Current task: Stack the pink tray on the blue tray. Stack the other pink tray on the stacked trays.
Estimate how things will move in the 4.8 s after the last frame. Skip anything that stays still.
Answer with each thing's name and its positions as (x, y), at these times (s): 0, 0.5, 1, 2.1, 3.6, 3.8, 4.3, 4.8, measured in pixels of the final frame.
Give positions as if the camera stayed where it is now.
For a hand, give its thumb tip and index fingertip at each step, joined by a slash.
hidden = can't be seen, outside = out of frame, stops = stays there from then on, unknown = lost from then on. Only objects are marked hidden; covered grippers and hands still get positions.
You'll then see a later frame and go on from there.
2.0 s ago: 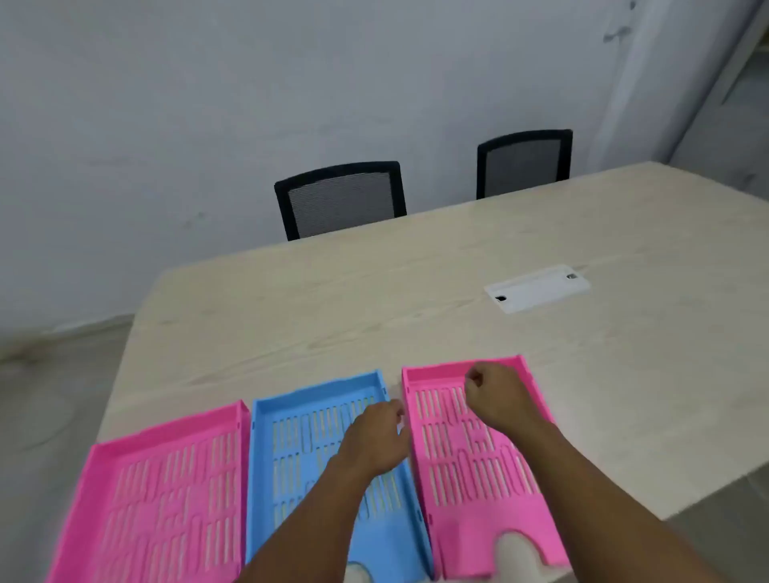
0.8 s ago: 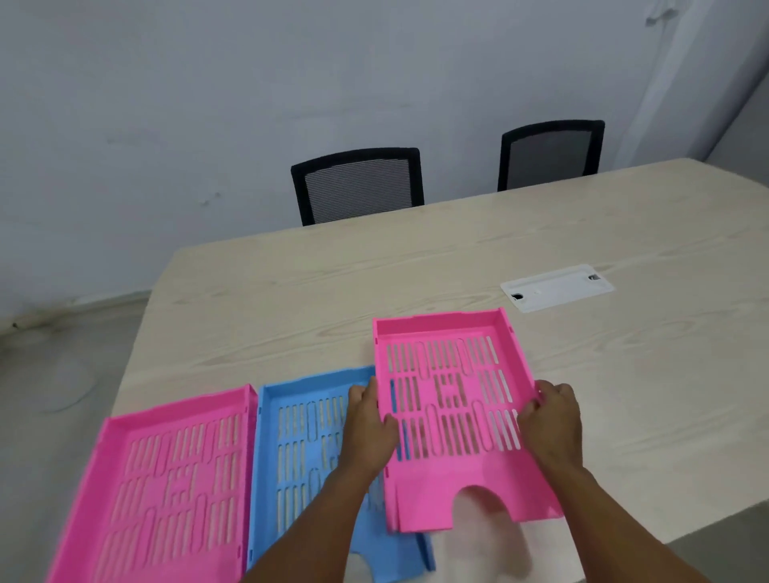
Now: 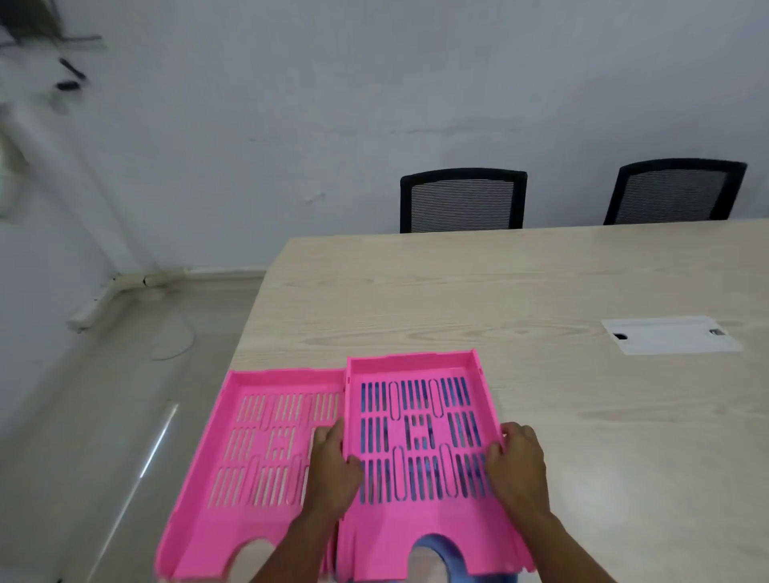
pink plastic document tray: (421, 447) (424, 451) (421, 452) (440, 423) stops
blue plastic document tray: (418, 457) (418, 457) (418, 457) (439, 434) stops
pink plastic document tray: (275, 457) (275, 457) (275, 457) (275, 457) (271, 459) (268, 465) (249, 432) (343, 379)
left hand: (346, 458)/(341, 412) (351, 453)/(341, 411) (346, 451)/(336, 413) (372, 419)/(385, 428) (210, 470)/(188, 447) (194, 483)/(189, 464) (175, 468)/(173, 448) (263, 394)/(262, 365)
right hand: (499, 443)/(496, 435) (504, 454)/(501, 443) (499, 455)/(492, 454) (522, 422)/(504, 424) (323, 474)/(334, 453) (325, 482)/(338, 444) (310, 423)/(308, 395) (422, 371)/(416, 350)

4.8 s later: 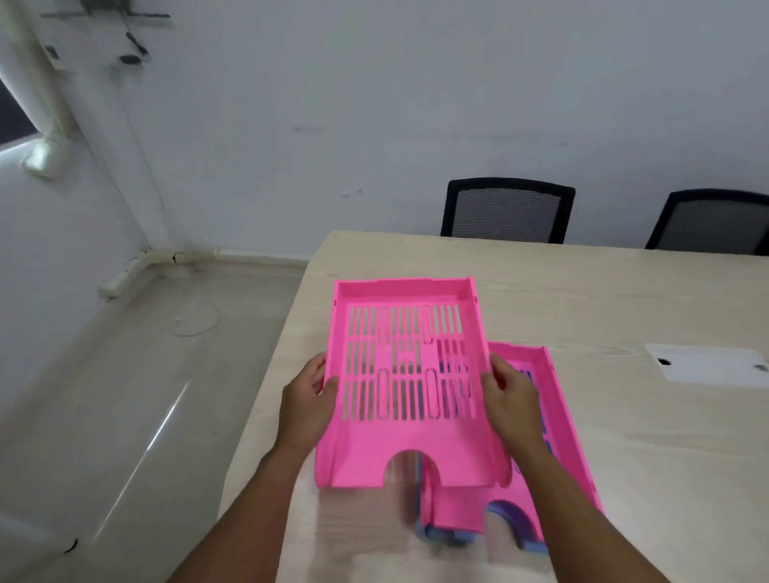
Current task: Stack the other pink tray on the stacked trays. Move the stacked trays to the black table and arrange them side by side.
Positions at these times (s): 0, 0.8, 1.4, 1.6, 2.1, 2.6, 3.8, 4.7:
pink plastic document tray: (499, 430) (499, 430) (499, 430) (499, 430) (499, 430) (499, 430) (365, 448) outside
blue plastic document tray: (490, 442) (490, 442) (490, 442) (490, 442) (490, 442) (490, 442) (366, 457) outside
pink plastic document tray: (407, 374) (507, 417) (510, 414) (509, 413) (508, 414) (501, 416) (367, 440) outside
left hand: (334, 380)/(333, 352) (436, 408)/(446, 388) (439, 409)/(447, 387) (438, 408)/(444, 386) (438, 409)/(439, 386) (453, 403)/(420, 390) (308, 479)/(313, 473) outside
right hand: (491, 374)/(483, 352) (596, 425)/(572, 413) (602, 422)/(578, 413) (599, 420)/(577, 411) (594, 417)/(571, 403) (583, 418)/(579, 418) (433, 402)/(413, 417) outside

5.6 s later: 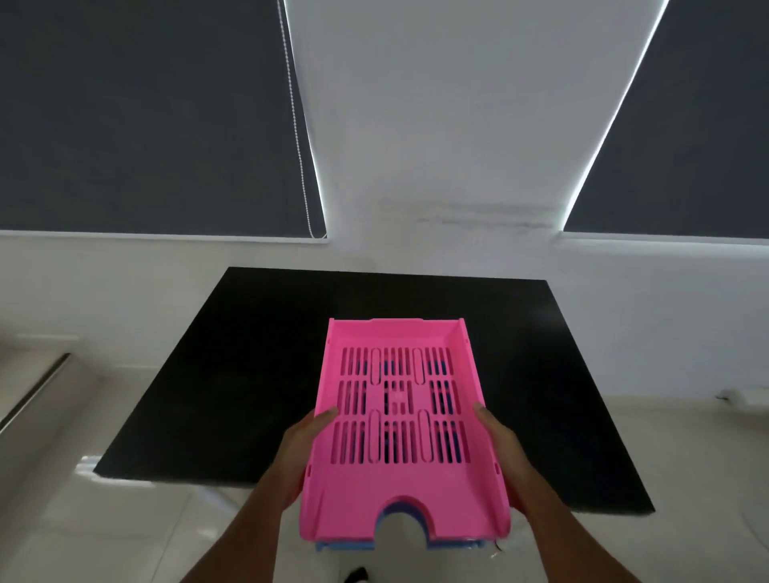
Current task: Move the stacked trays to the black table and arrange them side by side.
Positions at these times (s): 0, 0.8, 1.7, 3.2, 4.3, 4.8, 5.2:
pink plastic document tray: (399, 423) (393, 340) (382, 349) (382, 349) (381, 344) (291, 350) (275, 373)
blue plastic document tray: (399, 433) (393, 346) (389, 355) stops
pink plastic document tray: (399, 414) (393, 329) (458, 309) (520, 359) stops
left hand: (337, 417)/(346, 417) (344, 311)/(350, 301) (406, 288)/(417, 280) (483, 313)/(474, 299) (328, 320)/(333, 319) (211, 336)/(223, 326) (195, 353)/(206, 346)
right hand: (471, 407)/(452, 418) (443, 311)/(435, 303) (517, 300)/(510, 296) (575, 318)/(569, 310) (435, 333)/(434, 339) (331, 331)/(323, 332) (304, 348)/(298, 342)

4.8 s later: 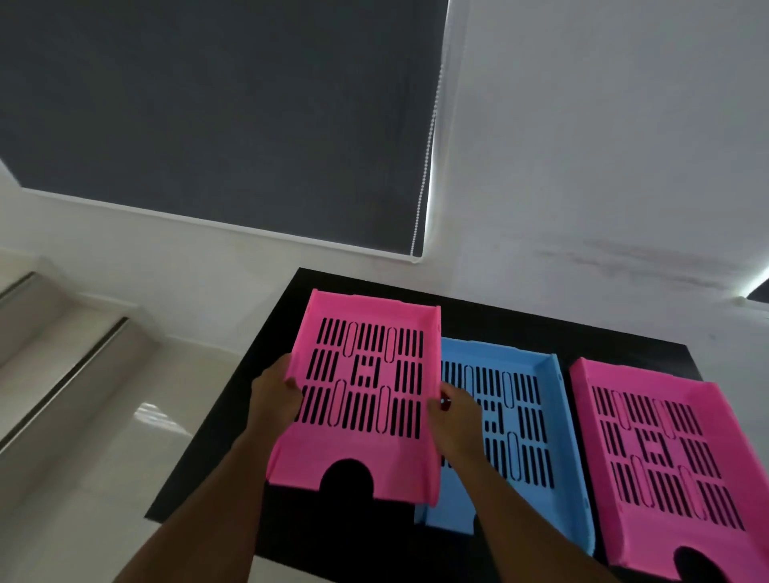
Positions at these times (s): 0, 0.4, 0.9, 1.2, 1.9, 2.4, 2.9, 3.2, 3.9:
pink plastic document tray: (364, 385) (340, 402) (347, 405) (340, 403) (340, 403) (347, 404) (347, 398) (352, 393) (354, 377)
blue plastic document tray: (497, 432) (497, 432) (497, 432) (497, 432) (500, 431) (505, 427) (509, 423) (510, 413) (506, 390)
pink plastic document tray: (660, 460) (660, 460) (660, 460) (660, 460) (660, 460) (654, 462) (653, 460) (651, 449) (641, 420)
left hand: (290, 382)/(303, 369) (265, 391)/(278, 382) (280, 390)/(283, 378) (334, 382)/(328, 363) (448, 439)/(423, 398) (451, 430)/(430, 402) (454, 423)/(436, 396) (456, 411)/(438, 386) (452, 389)/(436, 362)
right hand: (434, 399)/(424, 398) (394, 408)/(386, 397) (401, 411)/(399, 392) (464, 401)/(468, 384) (578, 480)/(629, 473) (583, 477)/(598, 462) (588, 477)/(589, 478) (588, 465)/(586, 467) (579, 434)/(579, 442)

